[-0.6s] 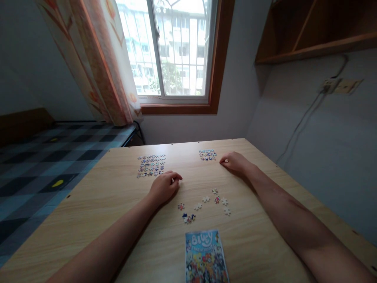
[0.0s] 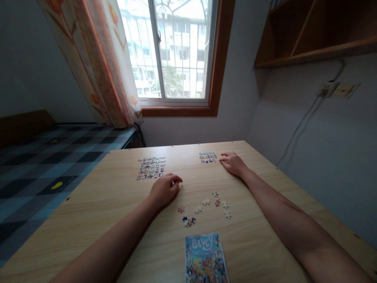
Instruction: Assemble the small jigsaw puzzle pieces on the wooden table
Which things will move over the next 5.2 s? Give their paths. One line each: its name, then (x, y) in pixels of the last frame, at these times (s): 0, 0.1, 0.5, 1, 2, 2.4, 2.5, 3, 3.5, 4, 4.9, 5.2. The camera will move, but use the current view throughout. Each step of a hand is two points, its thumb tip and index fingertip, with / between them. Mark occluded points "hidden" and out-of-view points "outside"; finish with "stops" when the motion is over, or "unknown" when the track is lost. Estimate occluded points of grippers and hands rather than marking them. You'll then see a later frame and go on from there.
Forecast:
pale patterned puzzle piece: (215, 193) (215, 193) (215, 193) (215, 193) (214, 192) (209, 170) (209, 169) (206, 166) stops
white-backed puzzle piece: (206, 202) (206, 202) (206, 202) (206, 202) (206, 202) (206, 202) (206, 202) (206, 202) (206, 202) (206, 202) (210, 175) (211, 172)
right hand: (222, 161)/(219, 160) (221, 161)/(218, 161) (220, 162)/(216, 161) (220, 161)/(217, 160) (216, 191)/(218, 186) (210, 168)/(211, 168) (210, 167)/(209, 169) (208, 168)/(205, 167) (208, 168)/(204, 165) (206, 168)/(205, 169) (211, 177)/(210, 178) (215, 172)/(213, 173)

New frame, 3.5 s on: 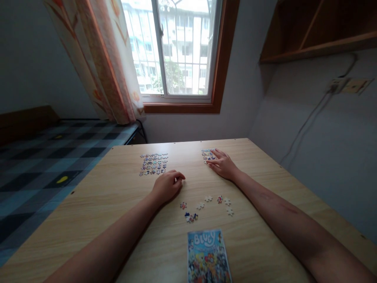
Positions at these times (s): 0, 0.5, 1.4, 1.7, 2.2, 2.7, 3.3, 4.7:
white-backed puzzle piece: (208, 199) (208, 199) (212, 173) (213, 169) (211, 164) stops
pink patterned puzzle piece: (183, 205) (183, 205) (183, 205) (183, 205) (183, 205) (183, 205) (183, 205) (198, 184)
right hand: (210, 165)/(206, 163) (208, 166)/(207, 166) (213, 174)/(212, 175) (217, 169)/(215, 171) (213, 166)/(210, 167) (212, 166)/(210, 166) (212, 165)/(209, 165) (202, 184)/(199, 187)

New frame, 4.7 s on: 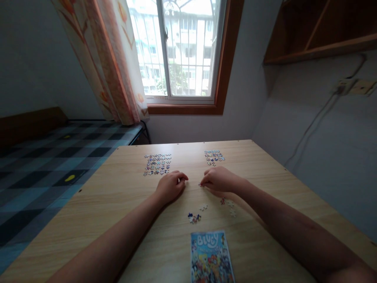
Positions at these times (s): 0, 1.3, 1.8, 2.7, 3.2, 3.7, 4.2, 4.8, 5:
pink patterned puzzle piece: (201, 185) (219, 164) stops
red and orange puzzle piece: (223, 201) (223, 201) (223, 201) (223, 169) (223, 167) (223, 166) (224, 166) stops
right hand: (205, 185)/(202, 188) (221, 162)/(218, 162) (220, 185)/(219, 181) (223, 167)/(226, 169) (224, 168)/(224, 170) (226, 167)/(224, 168) (225, 166)/(224, 167) stops

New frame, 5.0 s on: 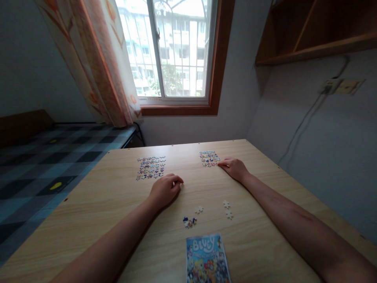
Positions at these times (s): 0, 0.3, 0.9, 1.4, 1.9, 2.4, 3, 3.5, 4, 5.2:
white-backed dark puzzle piece: (199, 210) (199, 210) (199, 210) (199, 210) (199, 210) (198, 202) (206, 190) (224, 167) (221, 165) (220, 165)
right hand: (219, 165)/(218, 166) (220, 165)/(218, 164) (209, 206)/(204, 207) (220, 194)/(219, 195) (204, 205)/(196, 208) (202, 203)/(200, 206) (211, 191)/(209, 193) (227, 171)/(225, 173) (224, 167)/(221, 167) (194, 224)/(195, 224)

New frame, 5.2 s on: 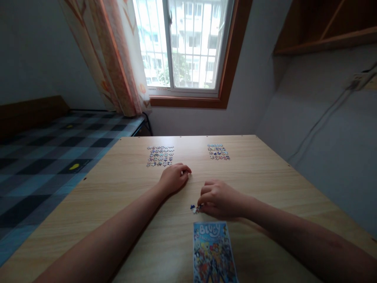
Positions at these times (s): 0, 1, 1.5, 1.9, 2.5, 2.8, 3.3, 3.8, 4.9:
navy and pink puzzle piece: (199, 208) (213, 184) (213, 184) (213, 184) (213, 184) (213, 184) (213, 184) (213, 185) (218, 162)
white-backed blue puzzle piece: hidden (232, 196) (230, 192) (218, 167) (214, 163) stops
right hand: (201, 210)/(201, 210) (236, 196)/(234, 193) (234, 192)/(234, 190) (223, 169)/(222, 170) (218, 169)/(215, 167) (217, 169)/(214, 162) (216, 168)/(213, 164) (214, 188)/(214, 186) (219, 164)/(216, 165)

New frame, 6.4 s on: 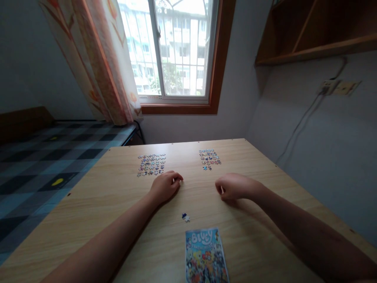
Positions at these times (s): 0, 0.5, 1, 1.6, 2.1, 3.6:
white-backed puzzle piece: (223, 199) (224, 191) (220, 198) (222, 201) (223, 203) (222, 184)
navy and white puzzle piece: (186, 217) (186, 217) (186, 217) (187, 214) (217, 170) (214, 168)
right hand: (227, 197)/(222, 198) (228, 188)/(225, 188) (226, 199)/(221, 199) (199, 219)/(195, 221) (221, 174)/(223, 179) (227, 184)/(221, 185)

